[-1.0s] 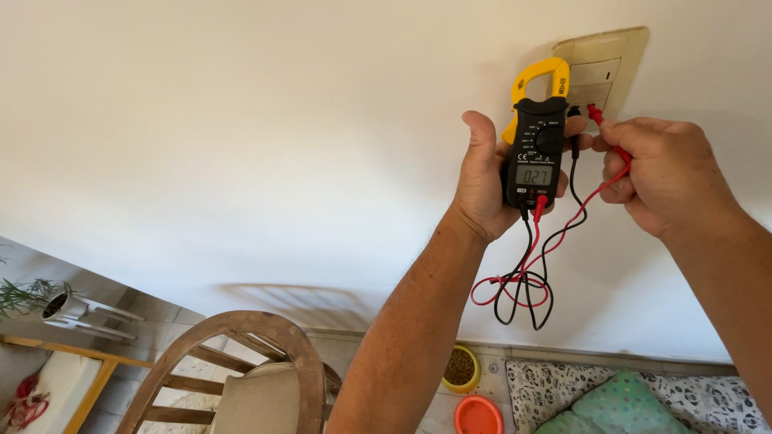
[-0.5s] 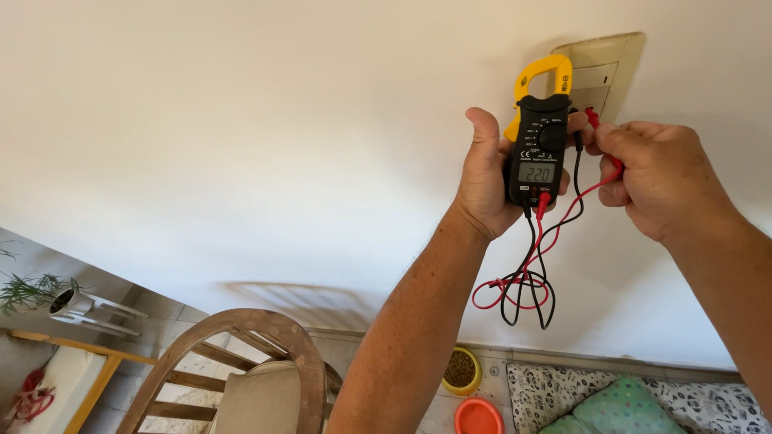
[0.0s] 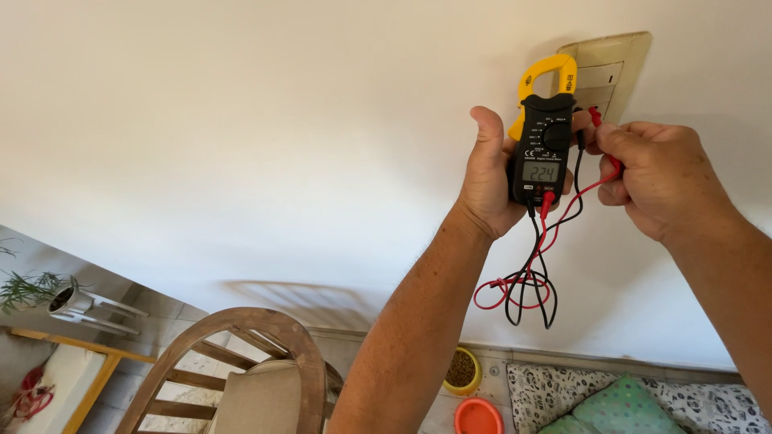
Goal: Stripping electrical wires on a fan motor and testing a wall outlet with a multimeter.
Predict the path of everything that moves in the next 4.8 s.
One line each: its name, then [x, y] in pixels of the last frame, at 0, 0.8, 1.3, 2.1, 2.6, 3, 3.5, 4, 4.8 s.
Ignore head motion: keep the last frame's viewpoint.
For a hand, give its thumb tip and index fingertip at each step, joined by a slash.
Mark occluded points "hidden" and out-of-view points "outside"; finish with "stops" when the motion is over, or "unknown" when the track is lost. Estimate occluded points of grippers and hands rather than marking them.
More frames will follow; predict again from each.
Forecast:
yellow and black clamp multimeter: [544, 136] [544, 135] [544, 135] [544, 137] [545, 137] [545, 138] [545, 136] [545, 135] [521, 182]
black test probe with lead: [580, 134] [581, 133] [580, 133] [581, 134] [581, 134] [582, 136] [582, 135] [581, 135] [558, 184]
left hand: [471, 107]/[590, 120] [469, 104]/[589, 118] [469, 106]/[590, 120] [470, 106]/[586, 119] [470, 107]/[590, 119] [472, 109]/[587, 122] [473, 106]/[588, 119] [471, 105]/[588, 120] [451, 158]/[561, 168]

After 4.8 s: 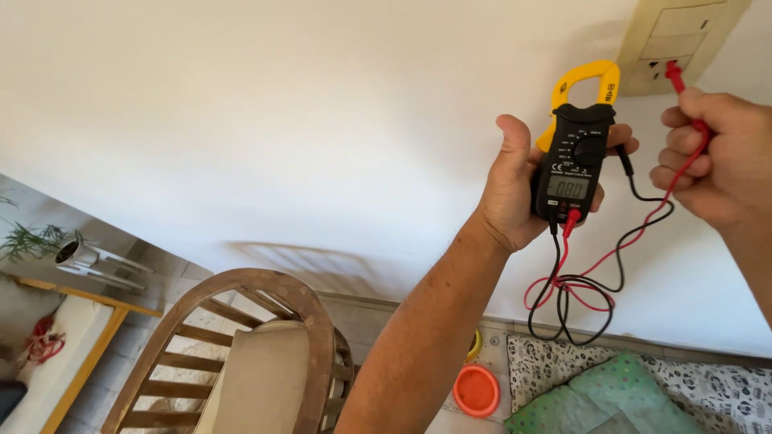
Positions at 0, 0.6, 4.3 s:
yellow and black clamp multimeter: [577, 147] [505, 221] outside
red test probe with lead: [684, 94] [585, 185] outside
black test probe with lead: [621, 151] [539, 228] outside
left hand: [499, 115]/[624, 132] [441, 205]/[546, 202] unknown
right hand: [683, 95]/[671, 120] [582, 210]/[580, 221] outside

